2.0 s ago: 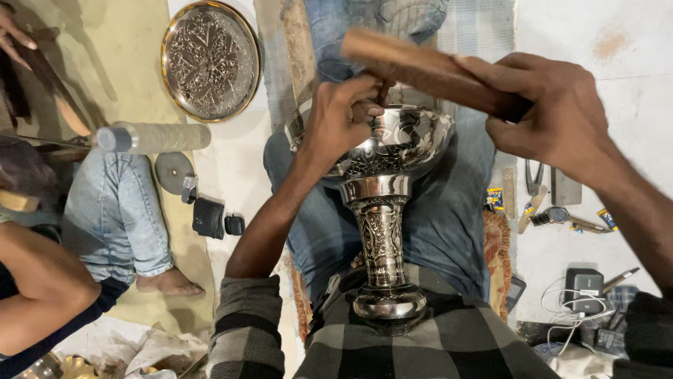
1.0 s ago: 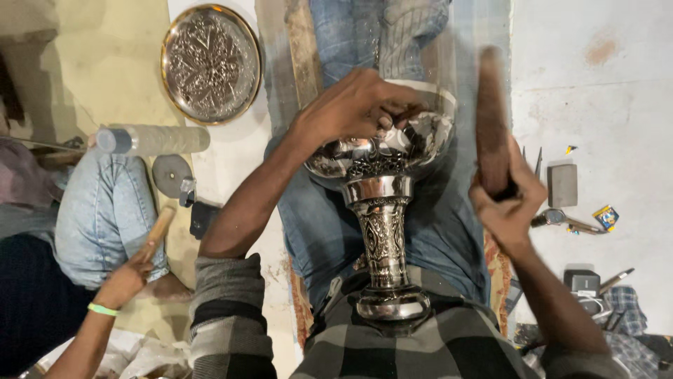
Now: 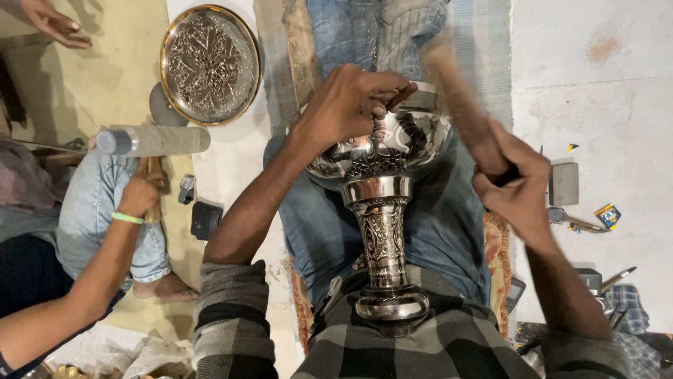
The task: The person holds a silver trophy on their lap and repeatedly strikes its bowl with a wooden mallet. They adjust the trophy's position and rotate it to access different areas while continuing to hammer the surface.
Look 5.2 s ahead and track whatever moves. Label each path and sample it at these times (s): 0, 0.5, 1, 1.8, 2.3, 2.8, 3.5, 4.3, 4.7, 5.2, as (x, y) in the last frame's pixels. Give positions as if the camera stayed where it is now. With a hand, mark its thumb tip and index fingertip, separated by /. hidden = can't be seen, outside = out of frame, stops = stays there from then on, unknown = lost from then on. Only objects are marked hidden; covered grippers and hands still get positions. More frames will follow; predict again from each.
wooden mallet stick: (471, 124) (476, 69) (450, 64) (417, 36) (466, 125) (459, 157) (465, 127) (449, 37) (467, 128) (465, 157)
small metal chisel: (400, 98) (388, 93) (363, 94) (355, 100) (388, 102) (397, 109) (391, 102) (359, 97) (393, 101) (398, 112)
left hand: (388, 113)/(409, 84) (362, 118)/(388, 91) (354, 124)/(365, 88) (348, 116)/(350, 79) (367, 117)/(397, 88) (373, 109)/(407, 100) (376, 111)/(401, 91) (348, 119)/(361, 77) (370, 110)/(396, 92) (381, 109)/(410, 108)
right hand: (482, 170)/(493, 118) (474, 118)/(470, 61) (474, 94)/(427, 36) (440, 79)/(401, 4) (489, 162)/(491, 103) (457, 201)/(472, 153) (476, 172)/(479, 115) (461, 78)/(434, 4) (485, 178)/(485, 120) (465, 190)/(488, 150)

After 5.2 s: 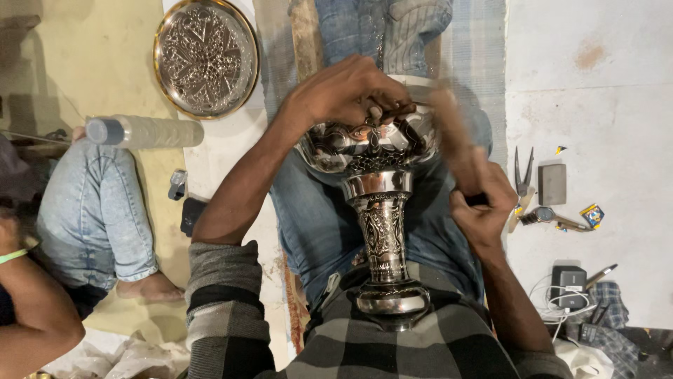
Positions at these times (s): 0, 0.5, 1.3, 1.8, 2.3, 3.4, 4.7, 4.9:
wooden mallet stick: (461, 156) (494, 117) (438, 18) (449, 63) (465, 132) (462, 145) (415, 27) (416, 30)
small metal chisel: (397, 111) (387, 100) (345, 92) (351, 93) (388, 99) (395, 114) (344, 101) (346, 98)
left hand: (380, 107)/(410, 107) (370, 105)/(393, 93) (350, 124)/(348, 83) (343, 108)/(354, 80) (378, 106)/(393, 93) (380, 113)/(394, 111) (345, 116)/(343, 89) (347, 115)/(347, 89)
right hand: (460, 189)/(484, 150) (481, 158)/(504, 112) (463, 60)/(429, 10) (481, 95)/(437, 34) (470, 178)/(475, 124) (474, 183)/(485, 137) (447, 75)/(417, 31) (445, 68)/(419, 17)

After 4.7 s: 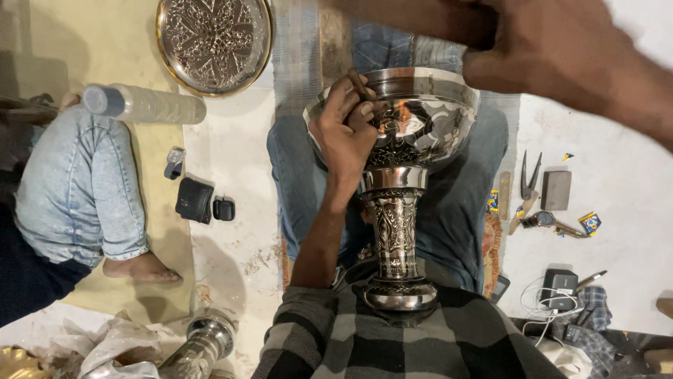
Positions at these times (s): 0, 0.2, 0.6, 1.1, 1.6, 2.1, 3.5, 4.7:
wooden mallet stick: (447, 19) (450, 22) (478, 85) (497, 150) (483, 157) (530, 101) (455, 135) (443, 60)
small metal chisel: (360, 89) (362, 87) (396, 94) (417, 102) (415, 111) (397, 95) (385, 84) (361, 110)
left hand: (359, 106)/(360, 77) (361, 105)/(364, 77) (381, 103)/(397, 86) (404, 111)/(424, 103) (398, 111)/(413, 110) (370, 100)/(409, 74) (386, 102)/(385, 65) (370, 101)/(369, 89)
right hand: (475, 73)/(448, 23) (475, 65)/(454, 8) (513, 126)/(499, 62) (485, 196)/(508, 146) (478, 188)/(502, 145) (512, 163)/(531, 114) (457, 179)/(472, 128) (468, 70)/(402, 46)

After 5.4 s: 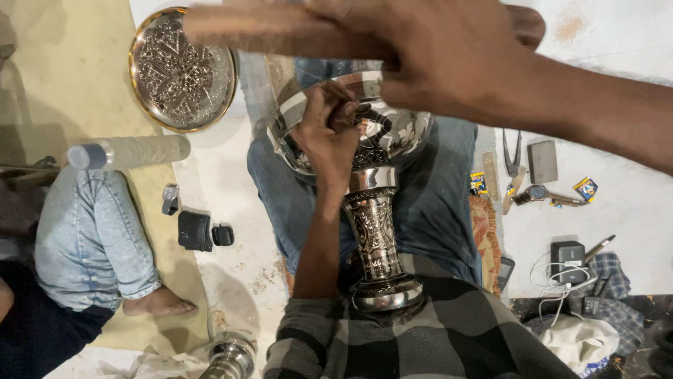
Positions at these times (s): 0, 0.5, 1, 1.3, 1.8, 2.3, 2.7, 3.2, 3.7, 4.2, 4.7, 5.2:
wooden mallet stick: (357, 32) (448, 62) (451, 123) (455, 72) (389, 37) (382, 73) (345, 58) (389, 62) (438, 38) (468, 74) (444, 166) (442, 100)
small metal chisel: (339, 100) (368, 82) (390, 98) (357, 84) (337, 105) (329, 125) (333, 117) (331, 117) (354, 82) (380, 85) (394, 117) (356, 83)
left hand: (340, 102)/(347, 91) (357, 98)/(373, 79) (371, 101)/(394, 95) (349, 99)/(361, 74) (341, 117)/(347, 100) (342, 110)/(337, 106) (347, 109)/(338, 97) (344, 109)/(337, 98) (345, 112)/(358, 93) (363, 101)/(380, 86) (365, 113)/(401, 114) (343, 103)/(359, 73)
right hand: (387, 70)/(328, 1) (485, 97)/(449, 42) (462, 167)/(463, 114) (473, 120)/(466, 53) (372, 83)/(343, 8) (361, 85)/(322, 76) (346, 106)/(293, 43) (391, 92)/(329, 46) (463, 79)/(419, 9) (474, 124)/(473, 56) (443, 203)/(459, 160) (461, 146)/(459, 87)

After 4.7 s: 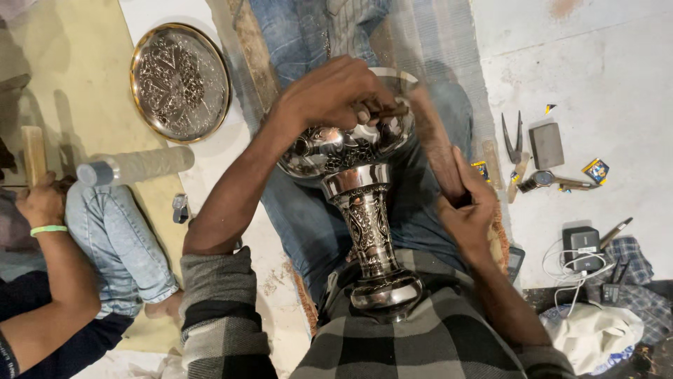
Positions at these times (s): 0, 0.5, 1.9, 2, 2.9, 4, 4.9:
wooden mallet stick: (442, 158) (432, 91) (360, 62) (340, 64) (420, 38) (470, 142) (427, 157)
small metal chisel: (387, 113) (344, 82) (321, 116) (323, 115) (346, 78) (387, 104) (383, 98)
left hand: (357, 110)/(394, 108) (332, 103)/(346, 71) (331, 106)/(327, 100) (334, 104)/(332, 101) (344, 107)/(357, 83) (363, 103)/(404, 95) (367, 99)/(401, 85)
right hand: (444, 195)/(457, 150) (456, 136)/(448, 76) (337, 91)/(291, 59) (340, 93)/(286, 53) (436, 71)/(385, 10) (439, 182)/(468, 140) (418, 191)/(438, 149)

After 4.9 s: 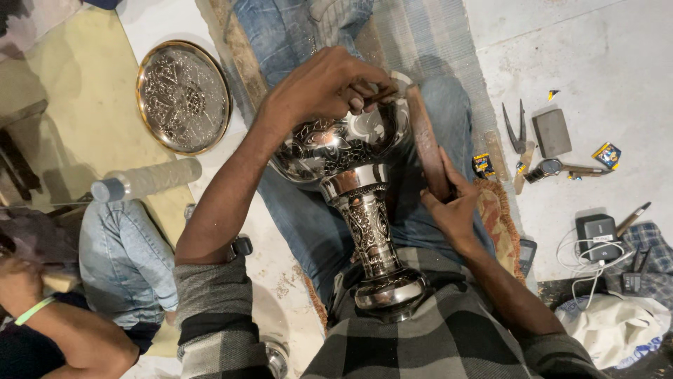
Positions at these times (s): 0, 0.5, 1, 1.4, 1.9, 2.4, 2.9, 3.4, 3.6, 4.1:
wooden mallet stick: (429, 153) (450, 145) (436, 136) (455, 114) (487, 119) (443, 154) (444, 169) (449, 180) (508, 179) (552, 262)
small metal chisel: (379, 97) (379, 99) (380, 90) (367, 85) (381, 101) (384, 106) (386, 116) (270, 175) (317, 219) (373, 229)
left hand: (363, 100)/(395, 83) (357, 98)/(401, 86) (353, 102)/(381, 82) (345, 105)/(377, 68) (360, 104)/(398, 88) (362, 99)/(400, 92) (364, 111)/(398, 102) (282, 180)/(267, 164) (328, 222)/(317, 206) (380, 238)/(374, 217)
right hand: (422, 187)/(440, 144) (428, 172)/(454, 135) (442, 181)/(451, 131) (443, 155)/(461, 101) (450, 166)/(475, 122) (431, 188)/(456, 149) (432, 180)/(467, 152) (424, 212)/(428, 200) (463, 223)/(456, 207) (453, 266)/(439, 230)

